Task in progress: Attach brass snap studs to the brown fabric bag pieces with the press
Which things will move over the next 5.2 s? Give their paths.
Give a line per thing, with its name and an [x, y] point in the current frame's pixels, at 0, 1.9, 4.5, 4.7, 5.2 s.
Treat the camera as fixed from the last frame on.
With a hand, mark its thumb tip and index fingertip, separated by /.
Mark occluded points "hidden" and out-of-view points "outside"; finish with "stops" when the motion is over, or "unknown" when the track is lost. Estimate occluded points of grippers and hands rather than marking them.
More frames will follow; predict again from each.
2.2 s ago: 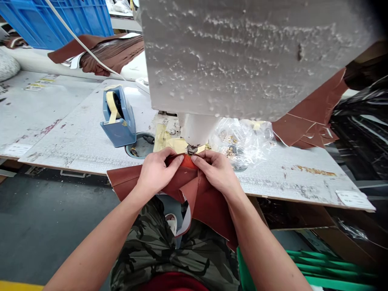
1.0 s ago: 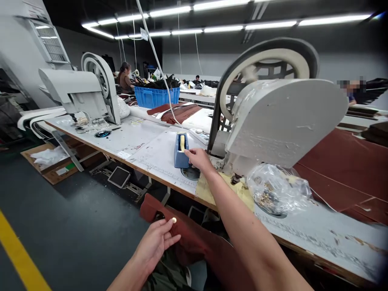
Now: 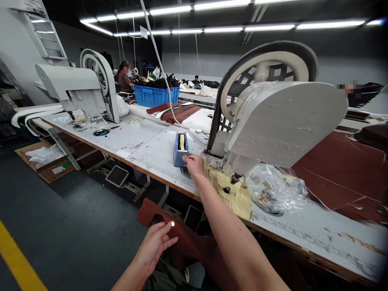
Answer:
brown fabric bag piece: [184, 239] [143, 132] [148, 142] stops
brown fabric bag piece: hidden hidden hidden [216, 278] outside
left hand: [173, 222]/[170, 222] [153, 142]/[148, 136] [202, 213]/[209, 204] [202, 247]/[196, 227] [202, 253]/[204, 235]
right hand: [182, 154]/[183, 159] [257, 193]/[259, 197] unknown

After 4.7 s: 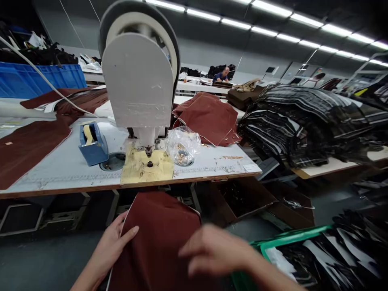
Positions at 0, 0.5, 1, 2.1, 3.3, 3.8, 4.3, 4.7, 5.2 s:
brown fabric bag piece: [159, 238] [170, 252] [169, 259] [174, 239] [175, 240] [174, 245] [173, 268] [171, 270] [170, 272]
brass snap stud: hidden hidden [211, 150] hidden hidden hidden [171, 229] [169, 232] [169, 234]
left hand: [138, 226]/[137, 211] [148, 227]/[148, 212] [174, 227]/[171, 225] [171, 229]/[171, 235] [168, 245]/[174, 241] [168, 253]/[175, 250] [171, 231]/[171, 218] [170, 235]/[170, 220] [169, 238]/[170, 222]
right hand: [189, 253]/[177, 242] [204, 144]/[207, 143] [208, 154]/[209, 152] [193, 224]/[189, 222] [183, 243]/[179, 240] [182, 251]/[179, 249] [172, 230]/[170, 224] [171, 234]/[167, 225] [171, 236]/[166, 227]

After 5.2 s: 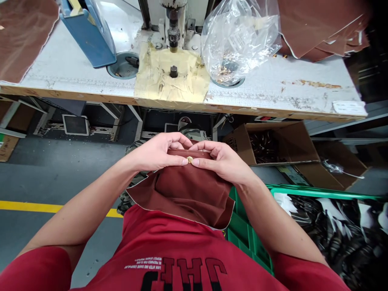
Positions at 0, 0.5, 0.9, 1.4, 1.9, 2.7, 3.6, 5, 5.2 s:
brown fabric bag piece: [187, 188] [187, 187] [186, 187] [186, 186] [186, 187] [187, 188] [186, 176] [179, 161] [180, 150]
brass snap stud: [190, 160] [190, 159] [188, 159] [188, 158] [187, 159] [187, 158] [189, 139] hidden hidden
left hand: [190, 163]/[193, 150] [191, 160]/[193, 149] [189, 158]/[190, 148] [189, 158]/[190, 149] [189, 159]/[190, 148] [187, 161]/[190, 149] [182, 147]/[187, 130] [167, 136]/[176, 131] [171, 123]/[177, 125]
right hand: [192, 162]/[188, 153] [191, 162]/[187, 152] [189, 162]/[185, 152] [189, 162]/[184, 152] [189, 162]/[182, 151] [189, 163]/[183, 152] [196, 143]/[185, 124] [191, 142]/[188, 133] [189, 129]/[185, 124]

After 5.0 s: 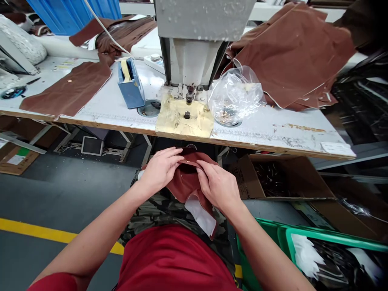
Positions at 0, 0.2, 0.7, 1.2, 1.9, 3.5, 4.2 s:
brown fabric bag piece: [188, 186] [189, 177] [194, 153] [193, 149] [192, 149] [169, 165] [163, 167]
brass snap stud: hidden hidden [188, 115] [189, 115] [189, 115] hidden [146, 153]
left hand: [178, 163]/[186, 159] [182, 152]/[187, 153] [183, 119]/[183, 124] [184, 112]/[183, 119] [185, 112]/[185, 117] [154, 156]/[148, 165] [143, 151]/[147, 159]
right hand: [199, 170]/[196, 161] [197, 158]/[194, 154] [193, 117]/[194, 129] [192, 110]/[196, 122] [193, 112]/[195, 122] [130, 85]/[138, 95] [138, 125]/[145, 137]

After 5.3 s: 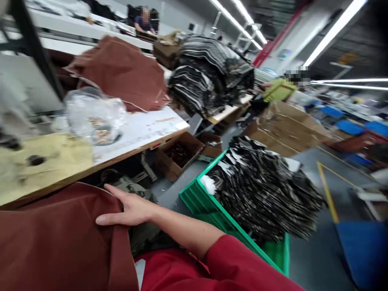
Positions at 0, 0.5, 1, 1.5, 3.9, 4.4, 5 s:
brown fabric bag piece: [67, 241] [279, 150] [296, 194] hidden hidden hidden hidden
right hand: [98, 233]/[102, 187] [321, 166]/[331, 154] unknown

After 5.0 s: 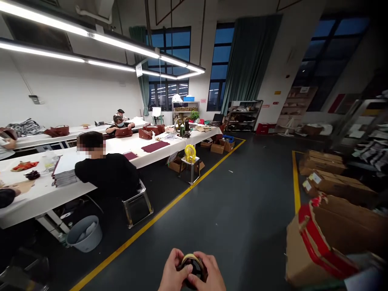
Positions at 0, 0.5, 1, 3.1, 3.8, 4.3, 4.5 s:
roll of yellow masking tape: [192, 270] [218, 169] [228, 146] [225, 122] [225, 121] [223, 122] [221, 123]
left hand: [193, 266]/[182, 262] [217, 173]/[214, 171] [227, 148]/[223, 149] [225, 123]/[224, 125] [225, 122]/[223, 123] [223, 124]/[221, 125] [221, 125]/[220, 126]
right hand: [193, 275]/[193, 255] [218, 173]/[219, 173] [227, 150]/[226, 149] unknown

